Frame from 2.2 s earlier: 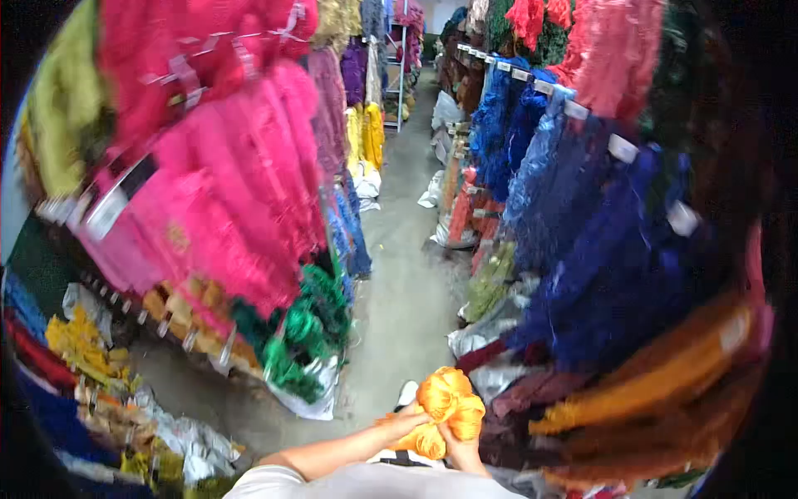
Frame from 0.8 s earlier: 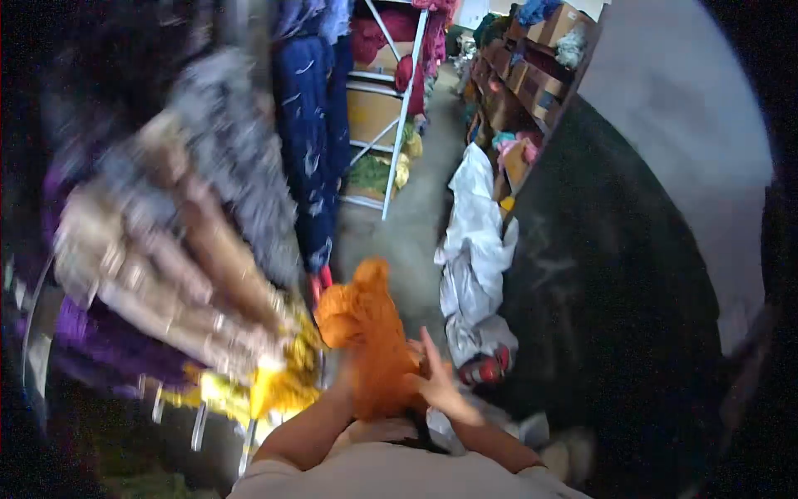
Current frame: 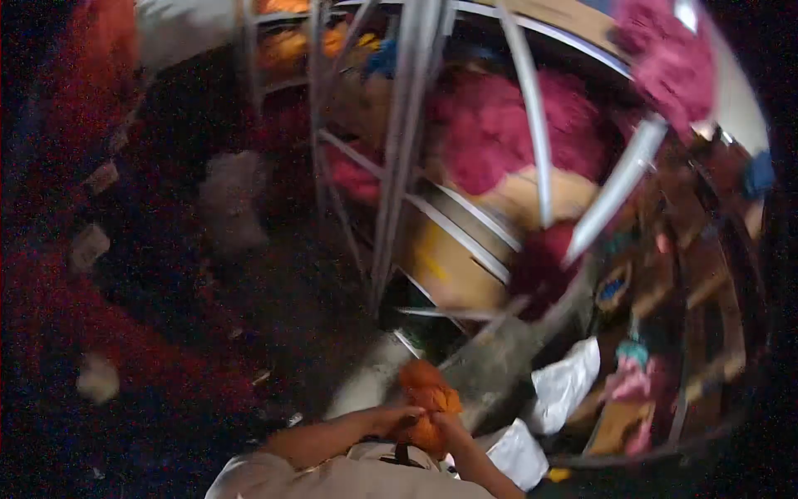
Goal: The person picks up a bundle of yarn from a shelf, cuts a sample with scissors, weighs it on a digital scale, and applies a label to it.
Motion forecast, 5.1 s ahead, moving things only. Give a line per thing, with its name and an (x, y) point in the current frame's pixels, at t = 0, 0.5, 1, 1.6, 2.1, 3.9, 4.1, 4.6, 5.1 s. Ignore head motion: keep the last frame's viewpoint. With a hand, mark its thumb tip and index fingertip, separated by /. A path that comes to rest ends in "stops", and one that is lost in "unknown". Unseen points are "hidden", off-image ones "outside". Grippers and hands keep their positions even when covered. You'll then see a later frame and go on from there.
knotted bundle of orange yarn: (426, 399) (398, 314) (385, 254) (426, 111) (390, 52) hidden hidden hidden hidden
long orange yarn skein: hidden hidden hidden hidden (295, 71) (381, 137) (426, 127) (451, 155) (370, 341)
left hand: (421, 405)/(427, 409) (357, 393)/(361, 391) (338, 374)/(338, 370) (305, 192)/(303, 183) (328, 62)/(318, 58) (384, 104)/(388, 112) (436, 104)/(436, 112) (496, 200)/(498, 208) (393, 287)/(373, 296)
right hand: (432, 413)/(429, 398) (394, 290)/(385, 298) (396, 222)/(381, 227) (426, 102)/(429, 103) (385, 33)/(376, 34) (380, 168)/(388, 176) (390, 148)/(397, 161) (433, 142)/(452, 163) (348, 343)/(346, 360)

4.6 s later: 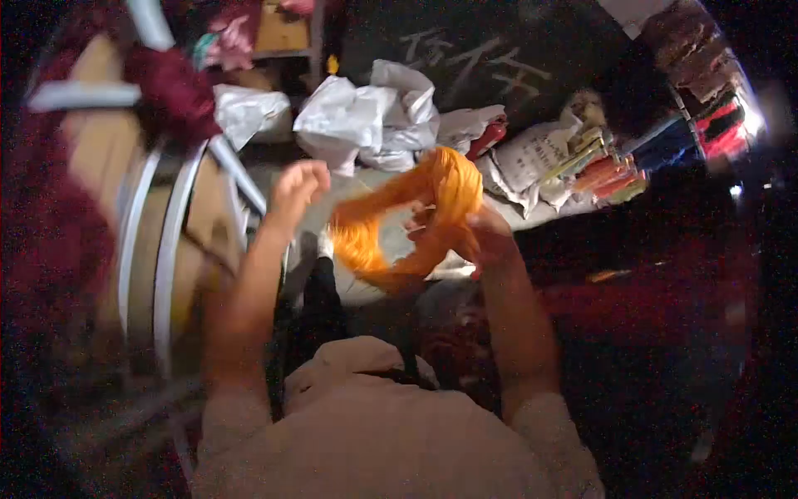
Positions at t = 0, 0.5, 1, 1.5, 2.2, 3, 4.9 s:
long orange yarn skein: (418, 212) (519, 90) (630, 137) (683, 187) (693, 209) (711, 220) (686, 143)
left hand: (317, 179)/(324, 169) (514, 95)/(517, 116) (647, 136)/(650, 137) (686, 165)/(685, 171) (699, 192)/(699, 195) (713, 224)/(715, 220) (680, 133)/(677, 130)
right hand: (474, 216)/(425, 191) (530, 94)/(528, 92) (615, 149)/(627, 160) (688, 220)/(687, 220) (694, 232)/(691, 232) (707, 222)/(708, 222) (693, 147)/(692, 146)

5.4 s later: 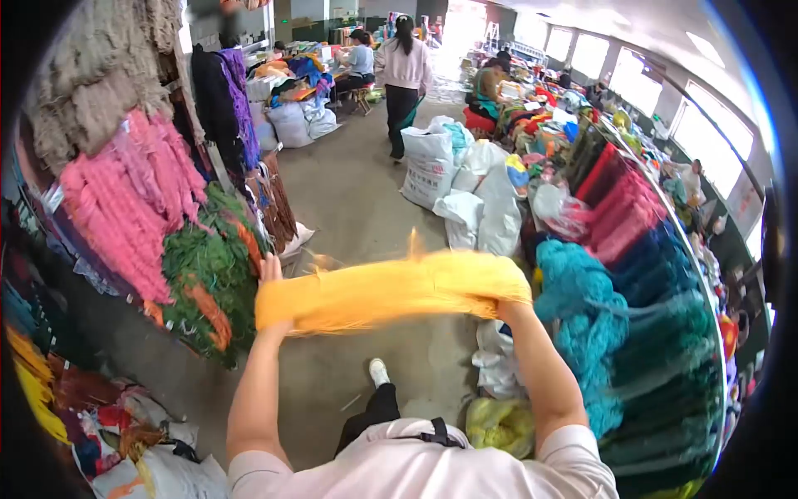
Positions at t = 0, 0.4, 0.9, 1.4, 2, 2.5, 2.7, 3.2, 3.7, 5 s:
long orange yarn skein: (393, 292) (402, 210) (318, 95) (257, 84) (223, 77) (207, 83) (203, 82) (213, 68) (231, 58) (284, 42)
left hand: (312, 287)/(316, 282) (348, 169)/(342, 162) (311, 92)/(303, 83) (259, 83)/(257, 78) (226, 75)/(223, 72) (196, 88)/(197, 84) (191, 86)/(192, 83) (207, 74)/(209, 76) (230, 60)/(234, 60) (283, 42)/(283, 43)
right hand: (483, 273)/(477, 270) (473, 216)/(473, 213) (344, 115)/(341, 115) (320, 104)/(321, 106) (228, 75)/(224, 79) (221, 74)/(221, 77) (221, 74)/(221, 76) (221, 58)/(219, 60) (229, 56)/(229, 57) (288, 40)/(287, 41)

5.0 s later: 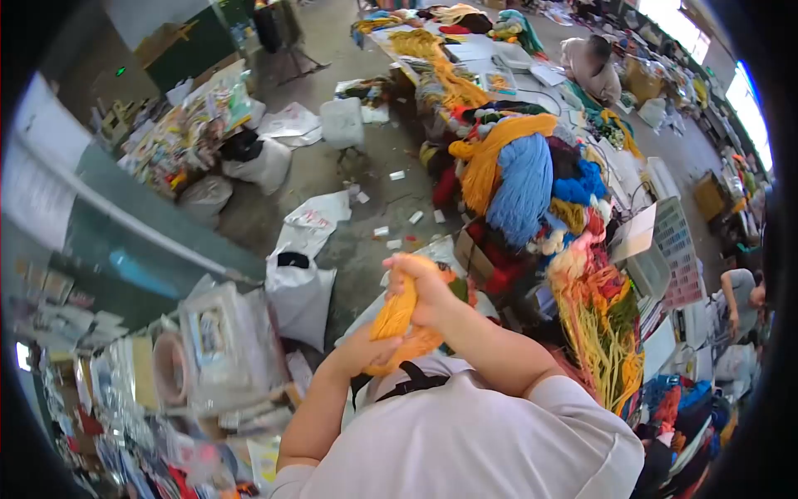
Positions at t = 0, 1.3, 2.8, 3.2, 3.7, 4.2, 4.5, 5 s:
long orange yarn skein: (401, 318) (375, 42) (392, 19) (396, 25) (403, 26) (398, 35) (392, 14) outside
scissors with yellow and red handles: hidden (526, 125) (390, 17) (396, 23) (401, 25) (403, 26) (419, 28) outside
left hand: (402, 342)/(404, 345) (375, 43)/(372, 45) (385, 17)/(392, 15) (390, 23)/(397, 23) (394, 26)/(401, 26) (393, 37)/(399, 36) (389, 7)/(395, 2) outside
right hand: (398, 258)/(390, 264) (527, 117)/(526, 126) (388, 13)/(386, 21) (393, 20)/(390, 26) (399, 24)/(397, 28) (400, 21)/(397, 32) (408, 26)/(416, 31) outside

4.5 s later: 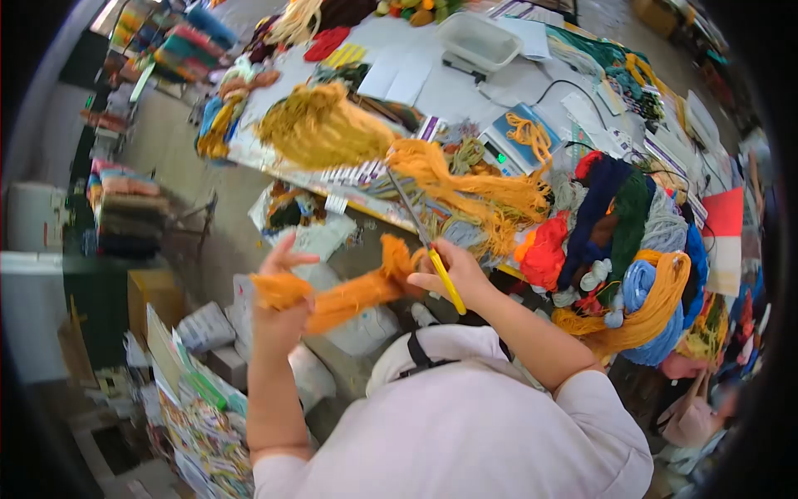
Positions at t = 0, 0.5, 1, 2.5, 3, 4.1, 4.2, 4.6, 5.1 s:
long orange yarn skein: (343, 297) (216, 275) (276, 311) (244, 293) (303, 298) (334, 289) (344, 281) (352, 338) (269, 290)
scissors with yellow and red handles: (431, 252) (182, 255) (348, 288) (294, 268) (364, 282) (394, 302) (384, 293) (521, 245) (485, 277)
left hand: (314, 297)/(293, 242) (204, 270)/(226, 226) (274, 300)/(280, 264) (159, 267)/(178, 233) (316, 293)/(324, 257) (362, 297)/(370, 280) (367, 301)/(373, 288) (305, 330)/(314, 276) (118, 228)/(108, 203)
right hand: (411, 282)/(430, 266) (147, 288)/(152, 262) (340, 316)/(349, 299) (278, 326)/(271, 273) (361, 317)/(366, 290) (395, 313)/(385, 347) (392, 312)/(384, 337) (498, 257)/(491, 246) (421, 324)/(438, 288)

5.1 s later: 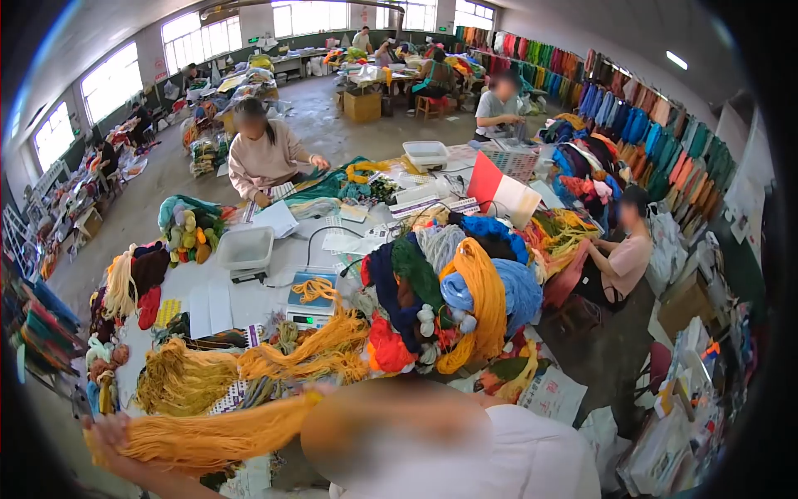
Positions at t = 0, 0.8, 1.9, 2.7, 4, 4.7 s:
long orange yarn skein: (206, 439) (298, 439) (307, 426) (267, 419) (271, 432) (263, 435)
scissors with yellow and red handles: (302, 365) (310, 407) (324, 398) (342, 423) (357, 422) (333, 430)
left hand: (98, 426)/(85, 409) (312, 425)/(303, 415) (290, 410)/(280, 399) (269, 408)/(261, 403) (264, 417)/(254, 412) (265, 423)/(255, 418)
right hand: (307, 422)/(301, 400) (315, 421)/(319, 409) (328, 416)/(330, 401) (344, 416)/(360, 446) (357, 415)/(370, 444) (334, 425)/(349, 452)

